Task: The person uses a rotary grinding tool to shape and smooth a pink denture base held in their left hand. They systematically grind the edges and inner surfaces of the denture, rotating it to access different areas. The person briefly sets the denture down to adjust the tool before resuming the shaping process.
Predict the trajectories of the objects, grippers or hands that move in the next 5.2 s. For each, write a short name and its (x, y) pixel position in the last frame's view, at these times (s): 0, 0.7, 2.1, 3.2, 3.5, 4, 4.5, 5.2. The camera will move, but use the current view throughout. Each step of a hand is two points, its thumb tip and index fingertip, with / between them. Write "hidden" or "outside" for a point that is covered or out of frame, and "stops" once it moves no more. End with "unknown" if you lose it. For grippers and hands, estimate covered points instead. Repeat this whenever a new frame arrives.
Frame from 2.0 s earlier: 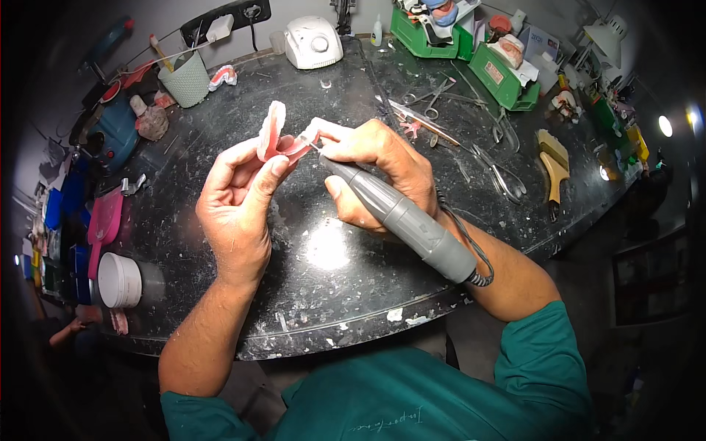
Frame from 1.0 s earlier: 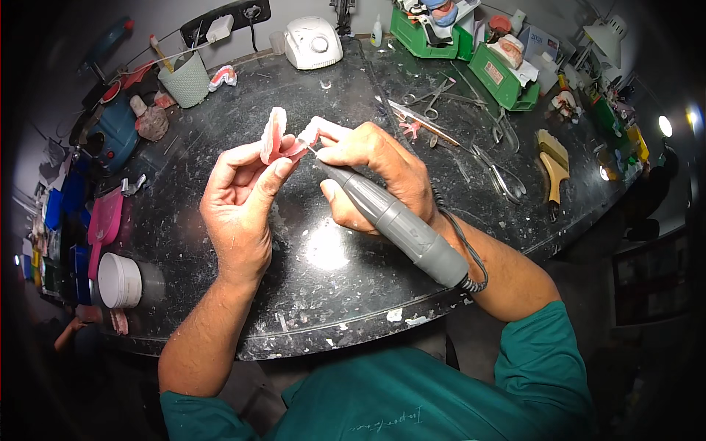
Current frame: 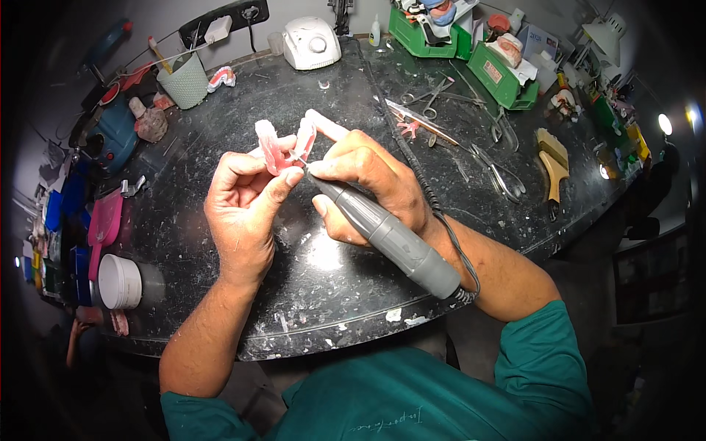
gray rotary grinding handpiece: (388, 234) (395, 231) (393, 224) (418, 177) (416, 178) (410, 187) (418, 174) (411, 187)
left hand: (293, 179)/(270, 170) (298, 182)/(273, 172) (294, 176)/(264, 166) (259, 150)/(277, 145) (259, 150)/(277, 147) (268, 154)/(273, 146) (267, 154)/(271, 135) (268, 157)/(264, 138)
right hand: (326, 201)/(315, 171) (326, 202)/(317, 173) (325, 194)/(319, 168) (344, 151)/(348, 131) (339, 155)/(344, 135) (337, 162)/(337, 136) (344, 149)/(348, 131) (335, 164)/(333, 139)

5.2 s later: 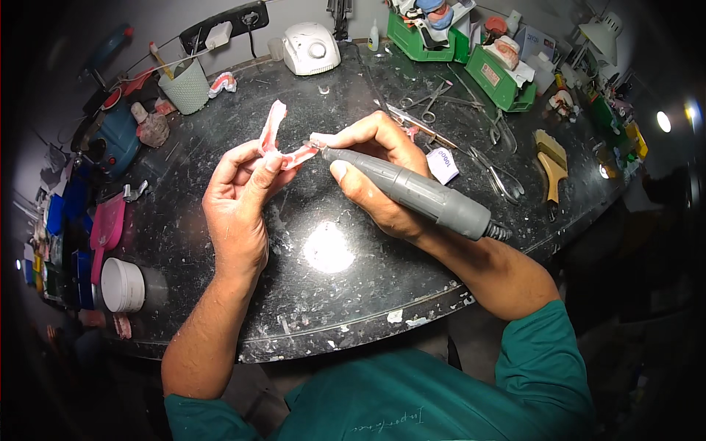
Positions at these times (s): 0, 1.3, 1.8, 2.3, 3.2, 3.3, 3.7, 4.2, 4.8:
gray rotary grinding handpiece: (410, 190) (418, 175) (412, 184) (414, 189) (407, 200) (404, 204) (395, 213) stops
left hand: (270, 161)/(266, 142) (265, 156)/(281, 156) (270, 158)/(283, 158) (272, 160)/(285, 162) (285, 168)/(276, 164) (284, 170)/(277, 165) (292, 175)/(277, 172) (298, 180)/(281, 177) (299, 182)/(281, 180)
right hand: (336, 168)/(334, 143) (344, 147)/(347, 131) (340, 159)/(338, 138) (342, 162)/(342, 139) (334, 175)/(336, 148) (330, 180)/(332, 153) (326, 193)/(326, 162) (325, 197)/(322, 168) (325, 198)/(319, 168)

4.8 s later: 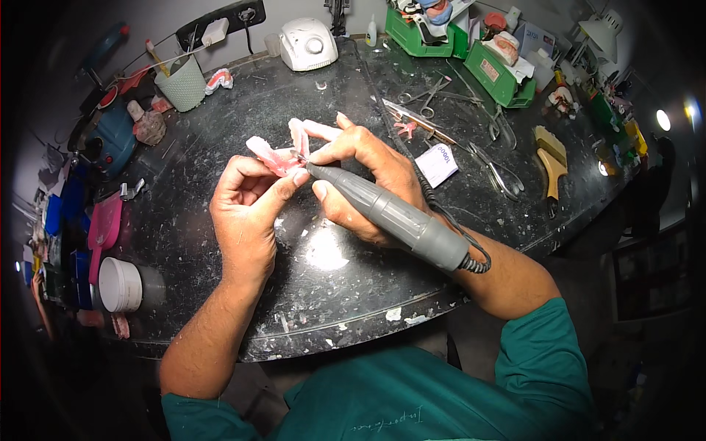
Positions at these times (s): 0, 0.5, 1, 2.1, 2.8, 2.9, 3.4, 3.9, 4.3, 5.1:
pink denture base: (280, 155) (290, 159) (300, 164) (307, 133) (312, 132) (307, 134) (306, 132) (301, 135) (316, 134) (331, 160)
gray rotary grinding handpiece: (393, 214) (390, 215) (411, 163) (405, 198) (397, 195) (390, 196) (396, 199) (398, 203) (397, 194) (413, 172)
right hand: (322, 194)/(316, 163) (319, 198)/(314, 165) (334, 138)/(342, 113) (352, 181)/(349, 148) (343, 175)/(340, 147) (337, 176)/(334, 148) (340, 179)/(335, 151) (332, 177)/(329, 153) (338, 171)/(332, 144) (357, 142)/(349, 124)

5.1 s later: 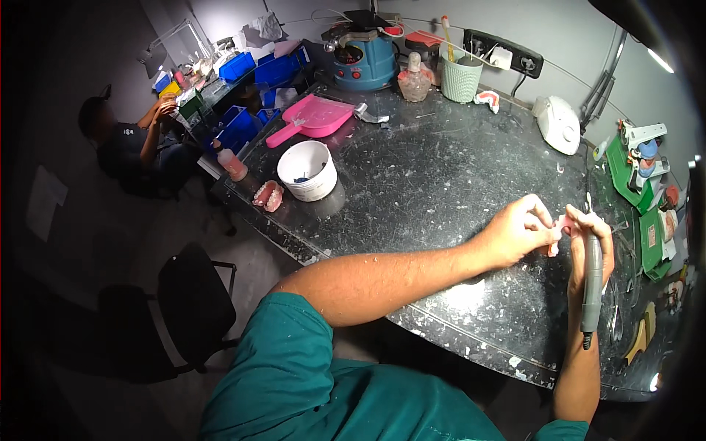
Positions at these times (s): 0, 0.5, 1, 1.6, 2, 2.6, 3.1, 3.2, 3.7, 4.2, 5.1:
pink denture base: (558, 232) (547, 181) (539, 205) (546, 212) stops
gray rotary grinding handpiece: (592, 276) (607, 289) (576, 293) (576, 293) stops
left hand: (557, 234)/(550, 231) (550, 209)/(544, 201) (539, 228)/(533, 217) (544, 234)/(540, 223) stops
right hand: (576, 232)/(582, 218) (593, 235)/(596, 211) (560, 240)/(571, 225) stops

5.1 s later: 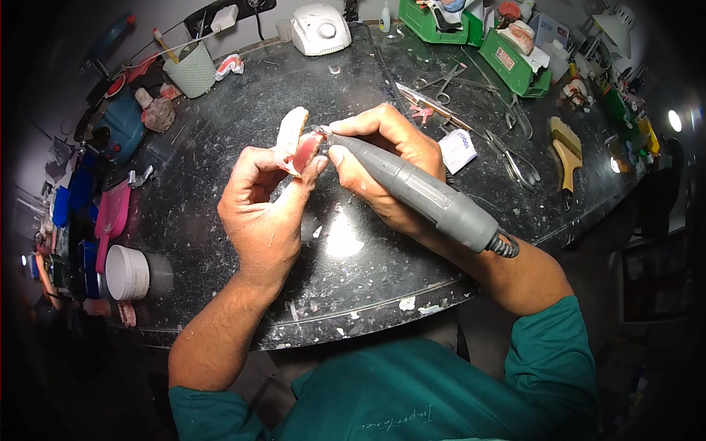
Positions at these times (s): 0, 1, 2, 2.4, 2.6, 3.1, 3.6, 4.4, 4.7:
gray rotary grinding handpiece: (419, 191) (412, 198) (403, 207) (403, 208) (404, 204) (415, 194) (409, 198) (404, 206) (403, 201)
left hand: (319, 168)/(298, 166) (316, 166)/(295, 164) (311, 165)/(289, 165) (308, 166)/(287, 164) (306, 161)/(285, 154) (295, 157)/(280, 133) (297, 159)/(280, 136) (297, 159)/(280, 146) (300, 159)/(279, 152)
right hand: (334, 167)/(343, 134) (332, 168)/(335, 138) (329, 174)/(328, 139) (328, 175)/(331, 143) (330, 168)/(331, 136) (331, 166)/(341, 132) (330, 176)/(335, 139) (327, 178)/(328, 145) (326, 180)/(326, 145)

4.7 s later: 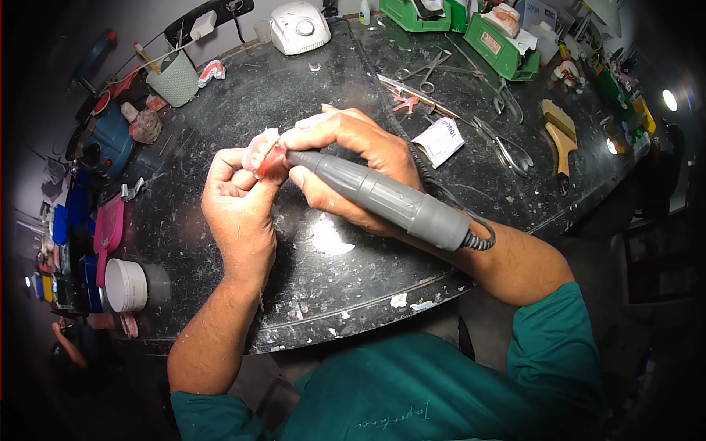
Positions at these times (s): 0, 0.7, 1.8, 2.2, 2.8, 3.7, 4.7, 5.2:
pink denture base: (266, 155) (269, 150) (267, 147) (268, 147) (273, 164) (264, 156) (266, 169) (269, 171)
left hand: (278, 161)/(257, 156) (284, 163)/(261, 159) (283, 161)/(261, 159) (283, 160)/(265, 157) (280, 161)/(263, 145) (279, 160)/(261, 152) (277, 161)/(260, 139) (278, 158)/(266, 136)
right hand: (303, 181)/(300, 146) (309, 167)/(311, 140) (307, 170)/(309, 142) (309, 170)/(306, 136) (308, 177)/(309, 140) (311, 173)/(306, 143) (299, 194)/(295, 155) (304, 182)/(297, 155)

